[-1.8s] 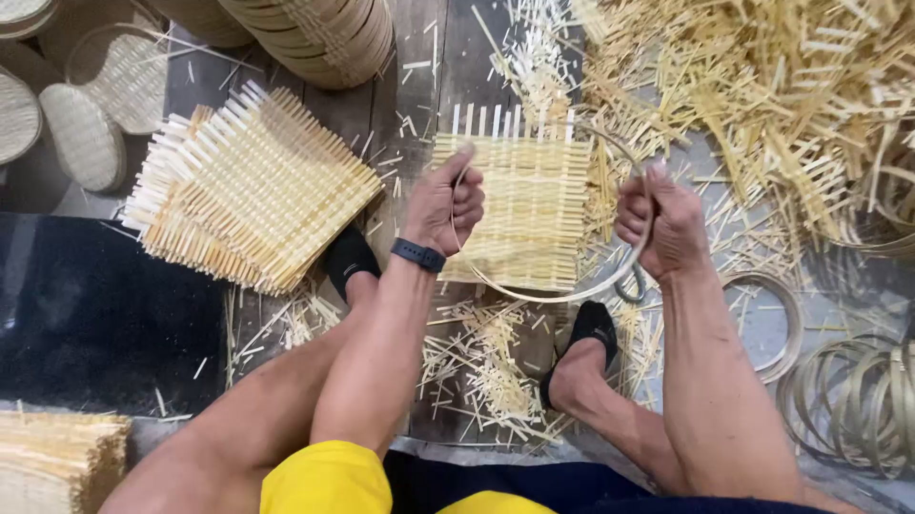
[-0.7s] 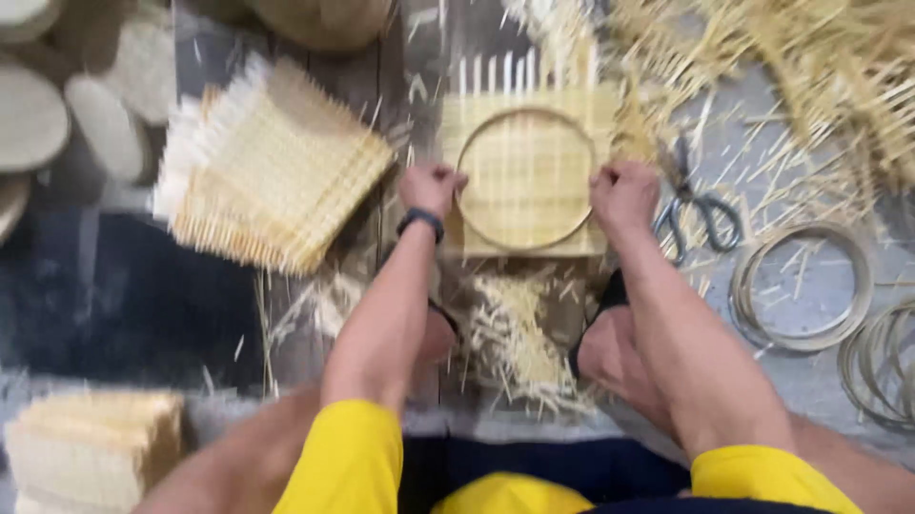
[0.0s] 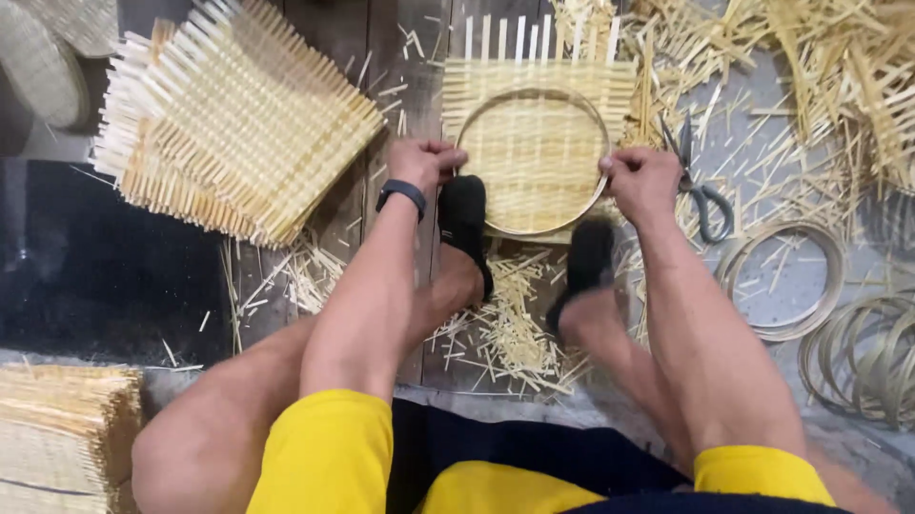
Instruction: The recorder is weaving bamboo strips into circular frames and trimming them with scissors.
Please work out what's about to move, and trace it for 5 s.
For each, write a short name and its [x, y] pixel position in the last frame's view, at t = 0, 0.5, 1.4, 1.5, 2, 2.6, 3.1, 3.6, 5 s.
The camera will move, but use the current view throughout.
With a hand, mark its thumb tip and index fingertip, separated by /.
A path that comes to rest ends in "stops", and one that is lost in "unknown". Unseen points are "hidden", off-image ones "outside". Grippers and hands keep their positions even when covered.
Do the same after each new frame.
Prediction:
large metal scissors: [688, 184] [688, 184] [688, 184] [688, 184] [691, 200] [689, 214] [652, 190] [660, 181] [644, 182]
woven bamboo mat: [535, 148] [549, 163] [524, 193] [524, 177] [541, 173] [552, 195] [536, 163] [539, 174] [552, 174]
thin bamboo hoop: [532, 161] [540, 177] [523, 194] [525, 178] hidden hidden hidden hidden hidden
round wooden mold with block handle: hidden hidden hidden hidden [546, 172] [558, 192] [543, 164] [545, 171] [559, 174]
left hand: [462, 158]/[455, 154] [522, 106]/[525, 98] [524, 113]/[509, 121] [530, 135]/[516, 113] [537, 262]/[547, 233] [570, 202]/[575, 124] [586, 178]/[513, 139] [550, 201]/[544, 137] [575, 209]/[540, 126]
right hand: [604, 159]/[607, 160] [484, 249]/[496, 186] [605, 113]/[594, 103] [698, 98]/[693, 104] [668, 238]/[704, 219] [649, 242]/[660, 251] [609, 218]/[616, 236] [619, 206]/[626, 235] [647, 206]/[661, 202]

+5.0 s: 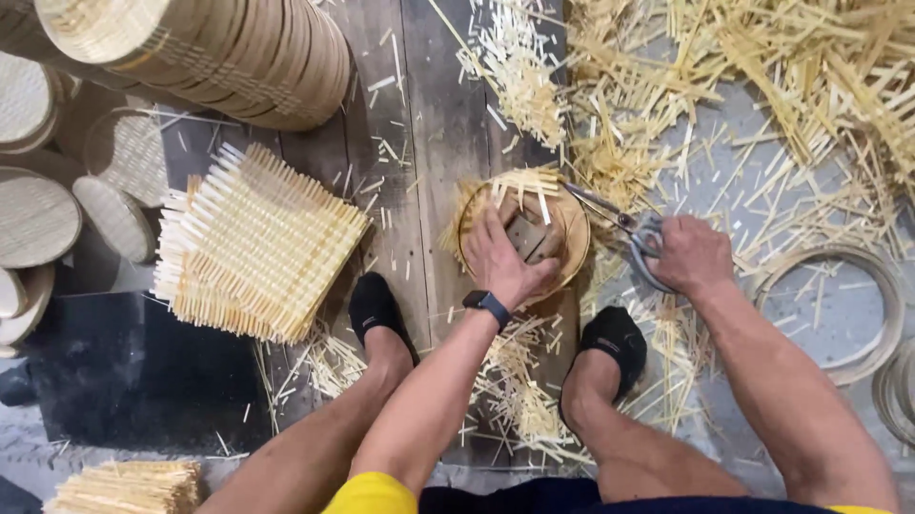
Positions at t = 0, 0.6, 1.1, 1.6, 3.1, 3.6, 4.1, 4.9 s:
large metal scissors: [629, 224] [614, 226] [621, 221] [614, 223] [631, 216] [672, 210] [704, 221] [704, 221]
woven bamboo mat: [522, 234] [529, 240] [517, 243] [520, 249] [519, 256] [514, 259] [534, 274] [536, 275]
round wooden mold with block handle: [525, 236] [530, 242] [518, 242] [521, 249] [522, 257] [517, 262] [532, 280] [537, 272]
left hand: [549, 265]/[496, 195] [531, 291]/[535, 211] [514, 287]/[539, 219] [522, 296]/[549, 239] [531, 316]/[560, 247] [531, 259]/[518, 205] [536, 212]/[526, 211] [482, 266]/[484, 266]
right hand: [649, 244]/[668, 237] [624, 242]/[655, 230] [655, 245]/[661, 226] [616, 242]/[648, 222] [646, 250]/[662, 239] [650, 236]/[691, 225] [582, 251]/[587, 258] [597, 283]/[590, 287]

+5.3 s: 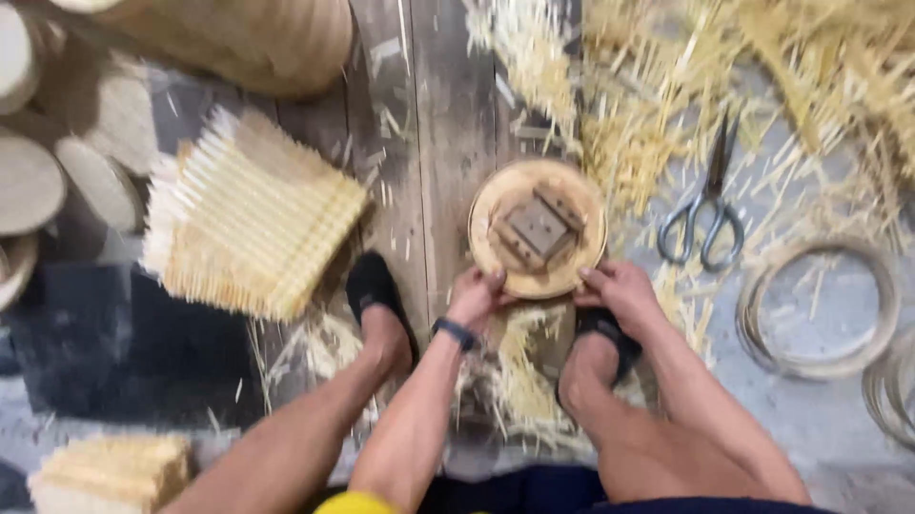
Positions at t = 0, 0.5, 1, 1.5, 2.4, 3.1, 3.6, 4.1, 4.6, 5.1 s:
woven bamboo mat: [538, 228] [534, 203] [500, 263] outside stops
thin bamboo hoop: [538, 228] [534, 203] [500, 263] outside stops
round wooden mold with block handle: [538, 228] [552, 227] [630, 246] [566, 273] [559, 267] hidden hidden hidden hidden hidden
woven bamboo mat: [266, 208] [266, 208] [266, 208] [266, 208] [266, 208] [468, 214] [512, 226] [511, 209] [530, 218] [530, 218]
left hand: [500, 268]/[502, 260] [497, 219]/[500, 202] [445, 273]/[452, 281] [530, 246]/[542, 269] [411, 254]/[402, 224] [487, 288]/[490, 289] [451, 234]/[443, 236] [448, 229]/[440, 236] [433, 210]/[407, 201] [618, 220]/[636, 207]
right hand: [585, 265]/[582, 270] [540, 259]/[583, 220] [669, 275]/[660, 227] [609, 302]/[598, 251] [593, 269]/[597, 258] [631, 215]/[595, 221] [572, 234]/[584, 228] [571, 218]/[596, 223] [793, 299]/[803, 297] [651, 294]/[667, 278]

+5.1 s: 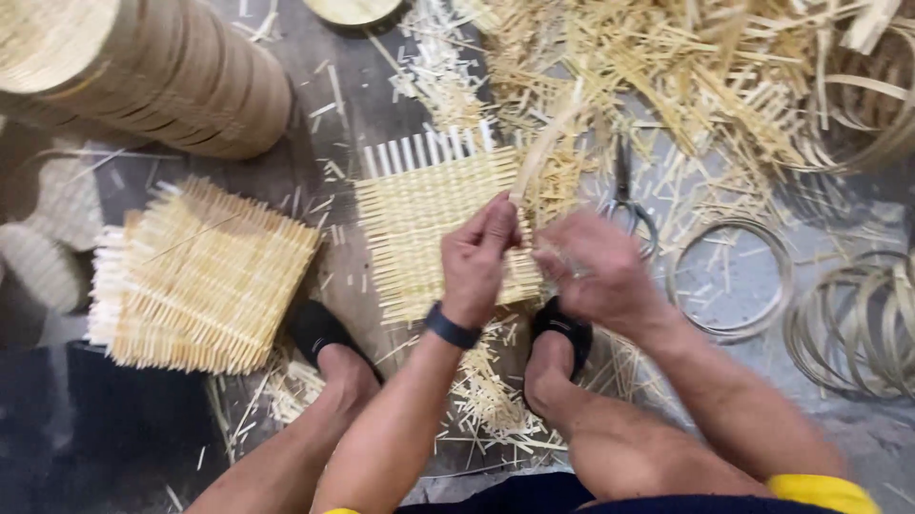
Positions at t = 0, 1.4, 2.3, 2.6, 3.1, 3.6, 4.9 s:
woven bamboo mat: [440, 228] [440, 228] [440, 228] [440, 228] [440, 228] [445, 249] [461, 220]
thin bamboo hoop: [543, 164] [478, 280] [453, 240] [456, 236] [461, 245] [450, 265] [463, 219]
left hand: [505, 209]/[520, 200] [392, 211]/[383, 243] [391, 245]/[384, 235] [398, 244]/[389, 238] [401, 250]/[390, 245] [419, 219]/[413, 199] [444, 235]/[437, 227]
right hand: [532, 256]/[541, 241] [515, 187]/[525, 226] [511, 217]/[517, 210] [512, 215]/[520, 209] [521, 220]/[525, 220] [428, 326]/[428, 251] [653, 221]/[665, 223]

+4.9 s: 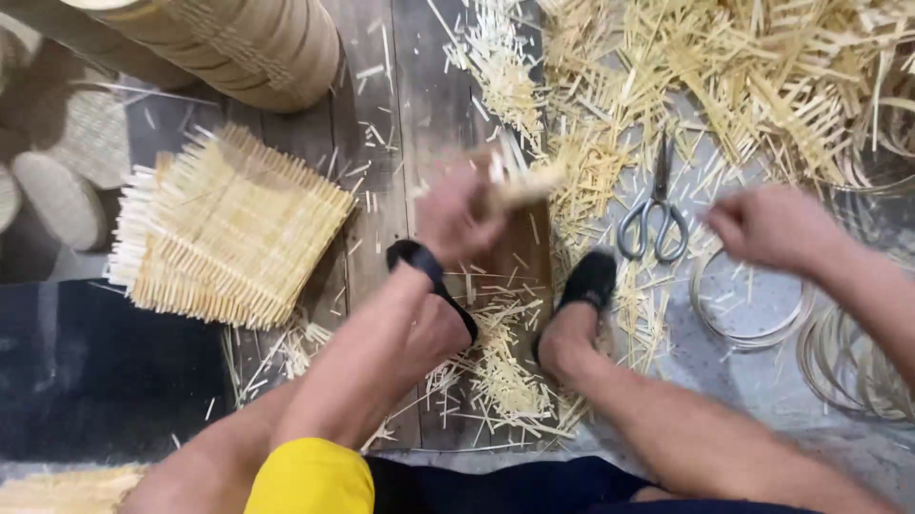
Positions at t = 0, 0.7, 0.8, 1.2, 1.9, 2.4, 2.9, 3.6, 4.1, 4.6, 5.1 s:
large metal scissors: [659, 198] [654, 214] [658, 205] [579, 210] [594, 218] [582, 211] [577, 212] [599, 211] [577, 232] [588, 226] [577, 212]
round wooden mold with block handle: [503, 200] [499, 208] [503, 205] [492, 212] [495, 211] [505, 222] [503, 225] [497, 220] [500, 223] [501, 221] [508, 235]
woven bamboo mat: [515, 188] [499, 208] [504, 205] [492, 211] [495, 210] [505, 222] [501, 228] [497, 218] [497, 220] [500, 220] [507, 232]
left hand: [493, 202]/[488, 193] [513, 247]/[516, 170] [520, 228]/[502, 166] [504, 246]/[498, 181] [524, 227]/[465, 175] [524, 249]/[489, 185] [509, 268]/[517, 186] [493, 263]/[527, 200] [531, 257]/[509, 192] [520, 266]/[521, 195] [505, 280]/[539, 224]
right hand: [704, 218]/[714, 221] [637, 246]/[642, 238] [623, 241]/[637, 230] [561, 237]/[572, 249] [580, 246]/[611, 243] [586, 233]/[615, 212] [598, 224]/[612, 215] [582, 228]/[598, 247] [576, 258]/[608, 243] [601, 242]/[616, 240] [581, 230]/[616, 211]

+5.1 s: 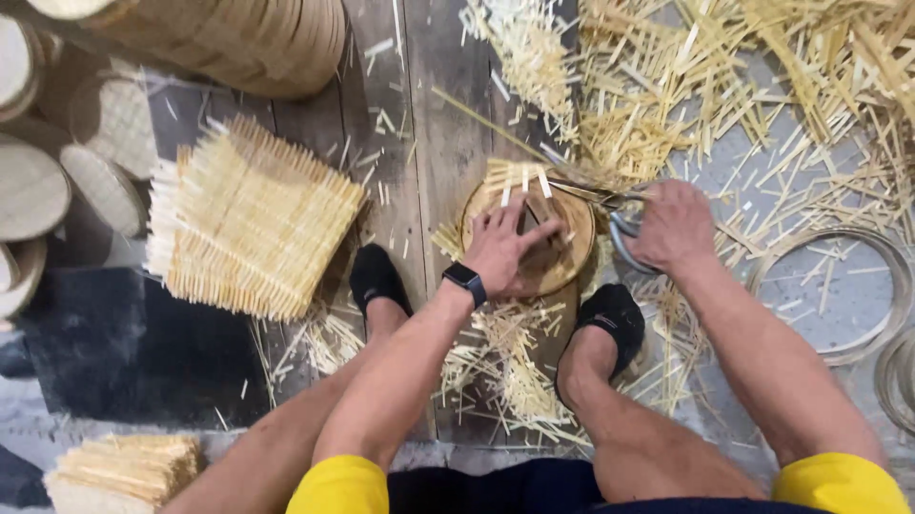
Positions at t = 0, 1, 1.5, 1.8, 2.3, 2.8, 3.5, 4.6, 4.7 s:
large metal scissors: [612, 201] [641, 221] [628, 191] [636, 193] [626, 194] [651, 181] [702, 182] stops
round wooden mold with block handle: [528, 233] [531, 242] [529, 214] [525, 216] [538, 223] [530, 216] [540, 234] [540, 208] [534, 217]
woven bamboo mat: [526, 230] [531, 239] [529, 212] [525, 216] [538, 223] [530, 216] [540, 234] [540, 211] [531, 214]
thin bamboo hoop: hidden hidden hidden hidden hidden hidden [540, 234] [540, 211] [531, 214]
left hand: [524, 282]/[563, 221] [540, 273]/[566, 232] [567, 240]/[498, 180] [548, 250]/[514, 174] [538, 272]/[552, 184] [529, 260]/[548, 178] [546, 167]/[537, 165] [499, 246]/[503, 243] [490, 241]/[491, 231]
right hand: [617, 222]/[661, 199] [643, 231]/[659, 200] [628, 218]/[664, 190] [645, 216]/[671, 200] [639, 211]/[668, 188] [649, 212]/[689, 197] [593, 208]/[598, 211] [587, 243]/[589, 243] [586, 241]/[612, 217]

